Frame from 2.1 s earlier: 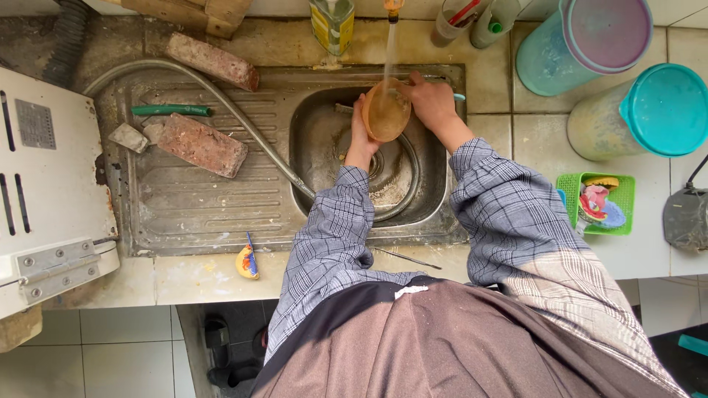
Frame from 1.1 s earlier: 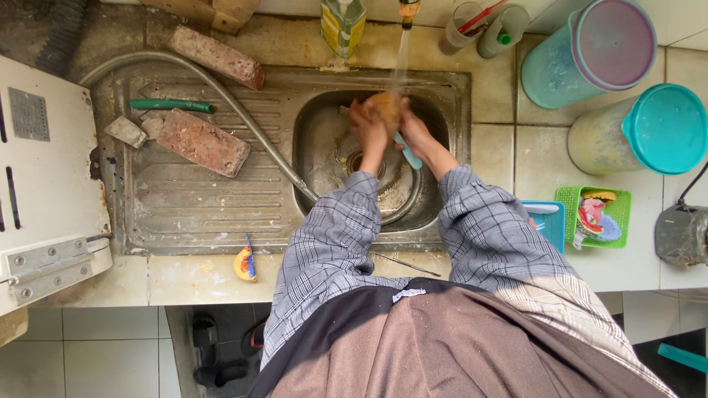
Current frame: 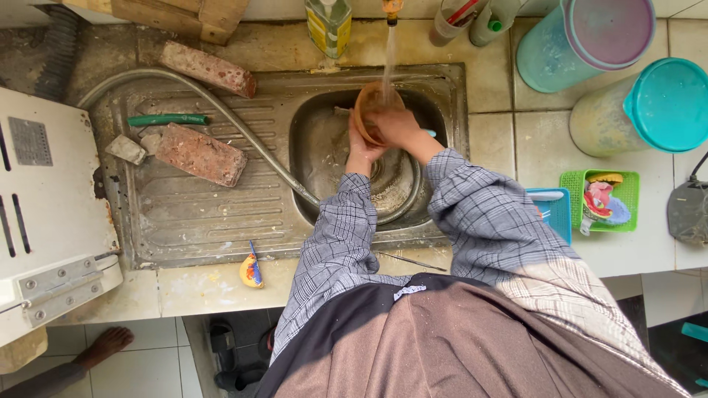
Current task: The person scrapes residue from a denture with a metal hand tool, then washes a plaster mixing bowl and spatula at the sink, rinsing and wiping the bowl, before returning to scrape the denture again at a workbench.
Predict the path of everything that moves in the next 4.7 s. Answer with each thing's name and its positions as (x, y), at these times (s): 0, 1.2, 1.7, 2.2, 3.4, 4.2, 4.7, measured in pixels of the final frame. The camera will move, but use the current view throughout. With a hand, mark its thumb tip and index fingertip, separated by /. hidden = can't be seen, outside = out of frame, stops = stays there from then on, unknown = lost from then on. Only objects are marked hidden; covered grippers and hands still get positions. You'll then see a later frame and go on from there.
orange mixing bowl: (375, 112) (385, 117) (370, 130) (358, 144) (386, 180) (466, 200) (442, 211)
light blue spatula: (427, 133) hidden hidden (441, 87) (411, 207) (525, 202) (487, 200)
left hand: (347, 101)/(383, 96) (350, 105)/(384, 99) (356, 106)/(355, 111) (360, 135)/(332, 118) (348, 171)/(380, 154) (426, 205)/(462, 177) (408, 227)/(426, 198)
right hand: (373, 125)/(364, 109) (409, 25)/(411, 6) unknown

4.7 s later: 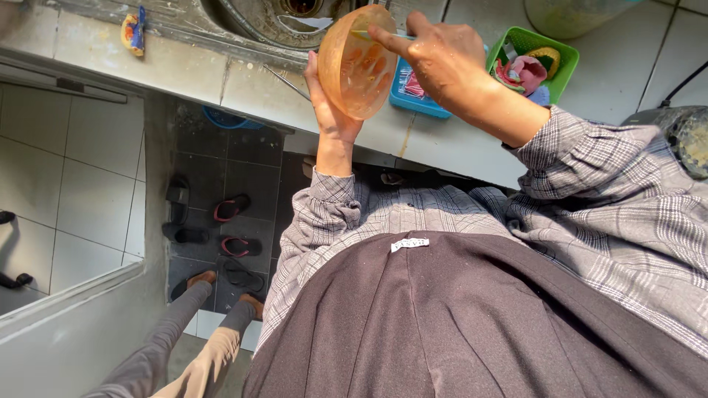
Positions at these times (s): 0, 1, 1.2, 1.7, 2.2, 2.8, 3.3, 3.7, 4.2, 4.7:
orange mixing bowl: (357, 62) (312, 70) (306, 65) (305, 57) (294, 24) (312, 35) outside outside outside outside
light blue spatula: (393, 40) (332, 44) (336, 45) (330, 59) (325, 76) (379, 118) (377, 27) outside outside outside
left hand: (306, 58)/(344, 40) (264, 85)/(304, 52) (252, 86)/(291, 50) (256, 67)/(281, 36) (259, 28)/(255, 4) (321, 27)/(292, 2) outside outside outside outside
right hand: (416, 53)/(374, 32) (359, 36)/(326, 33) (357, 50)/(329, 37) (365, 69)/(326, 43) (322, 72)/(308, 49) (395, 129)/(375, 107) outside unknown

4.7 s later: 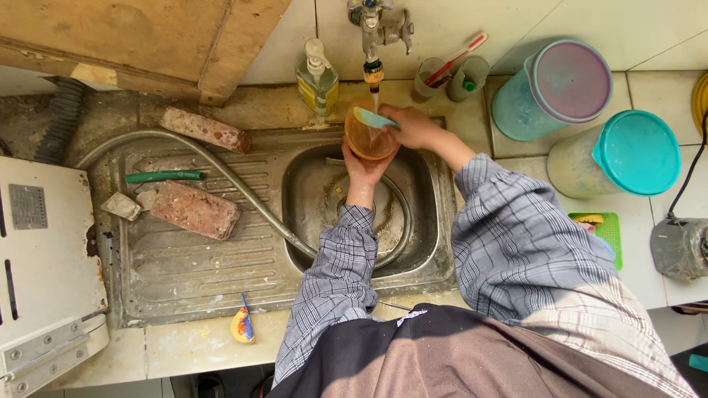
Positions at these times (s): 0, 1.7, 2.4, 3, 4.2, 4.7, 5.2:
orange mixing bowl: (371, 132) (356, 170) (347, 209) (395, 237) (223, 134) (267, 97) (233, 80)
light blue spatula: (383, 122) hidden (396, 197) (447, 242) (472, 270) (452, 97) (430, 51)
left hand: (343, 132)/(369, 119) (381, 174)/(332, 155) (368, 215)/(331, 192) (418, 235)/(371, 217) (245, 123)/(179, 116) (291, 86)/(234, 66) (350, 218)/(357, 214)

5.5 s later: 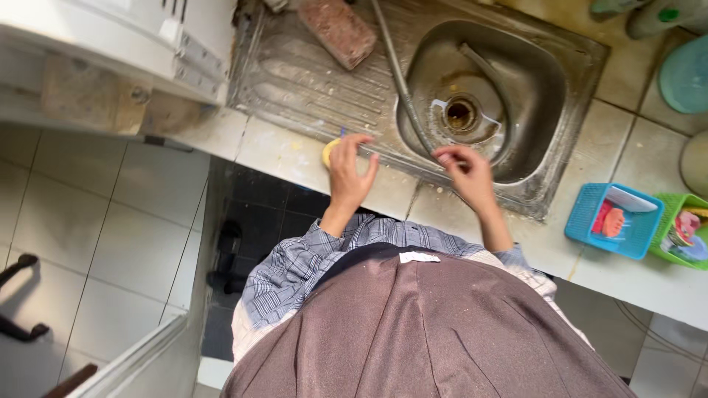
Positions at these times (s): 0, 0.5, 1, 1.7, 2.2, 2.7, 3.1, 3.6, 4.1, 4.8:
yellow denture cast on blue tray: (331, 153) (336, 148) (417, 169) (353, 143) (321, 138) (357, 141) (279, 171) (244, 185) (263, 171) (250, 164)
thin metal scraping tool: (496, 230) (496, 230) (476, 220) (412, 127) (358, 128) (389, 138) (274, 159) (221, 190) (236, 181) (278, 151)
left hand: (377, 159)/(365, 140) (346, 154)/(328, 138) (417, 179)/(417, 152) (378, 148)/(367, 127) (352, 142)/(338, 118) (382, 147)/(372, 124) (312, 151)/(292, 144) (269, 161)/(258, 157) (294, 151)/(274, 141) (291, 145)/(266, 141)
right hand: (446, 153)/(440, 150) (409, 172)/(405, 164) (477, 230)/(486, 221) (436, 139)/(436, 135) (380, 131)/(388, 119) (406, 148)/(414, 136) (323, 141)/(324, 131) (278, 153)/(280, 145) (298, 143)/(299, 135) (335, 115)/(344, 109)

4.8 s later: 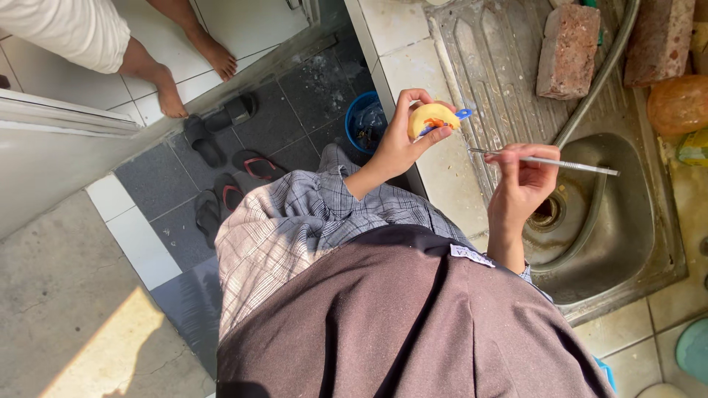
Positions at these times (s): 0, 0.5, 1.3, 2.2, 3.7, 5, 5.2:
yellow denture cast on blue tray: (434, 119) (473, 136) (469, 136) (450, 136) (406, 128) (409, 138) (412, 138)
thin metal scraping tool: (543, 161) (505, 199) (495, 195) (474, 184) (445, 165) (516, 199) (524, 201)
left hand: (447, 131)/(432, 105) (484, 146)/(486, 123) (475, 139)/(481, 132) (456, 134)/(469, 133) (412, 129)/(413, 118) (431, 144)/(412, 123) (436, 141)/(418, 122)
right hand: (514, 152)/(522, 155) (493, 164)/(510, 171) (480, 161)/(499, 172) (460, 156)/(472, 165) (427, 142)/(440, 151) (498, 164)/(513, 171) (507, 164)/(523, 171)

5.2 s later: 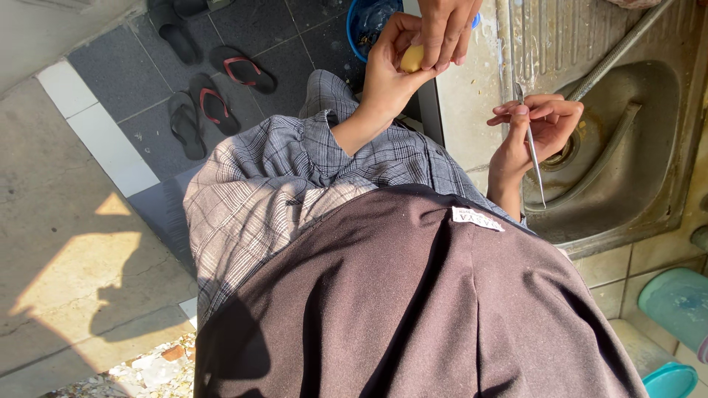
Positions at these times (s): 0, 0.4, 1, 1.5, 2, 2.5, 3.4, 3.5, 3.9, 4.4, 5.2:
yellow denture cast on blue tray: (419, 55) (430, 52) (443, 39) (479, 54) (534, 125) (533, 153) (528, 185) (536, 192) (540, 200) (536, 201) (513, 200)
thin metal scraping tool: (532, 148) (544, 153) (553, 158) (585, 162) (569, 154) (571, 177) (560, 260) (557, 273) (532, 282) (513, 265) (531, 271)
left hand: (447, 62)/(429, 34) (456, 60)/(437, 32) (468, 46)/(450, 17) (482, 70)/(492, 33) (525, 140)/(545, 113) (541, 139)/(544, 138) (538, 185)/(548, 183) (541, 187)/(557, 183) (557, 181)/(569, 191) (554, 181)/(562, 193) (531, 185)/(534, 200)
right hand: (524, 102)/(540, 113) (544, 105)/(557, 115) (557, 108)/(569, 112) (599, 136)/(566, 123) (610, 105)/(572, 102) (618, 154)/(589, 139) (581, 244)/(578, 231) (569, 248)/(576, 247) (539, 239)/(551, 251) (526, 221)/(531, 245) (531, 218)/(534, 239)

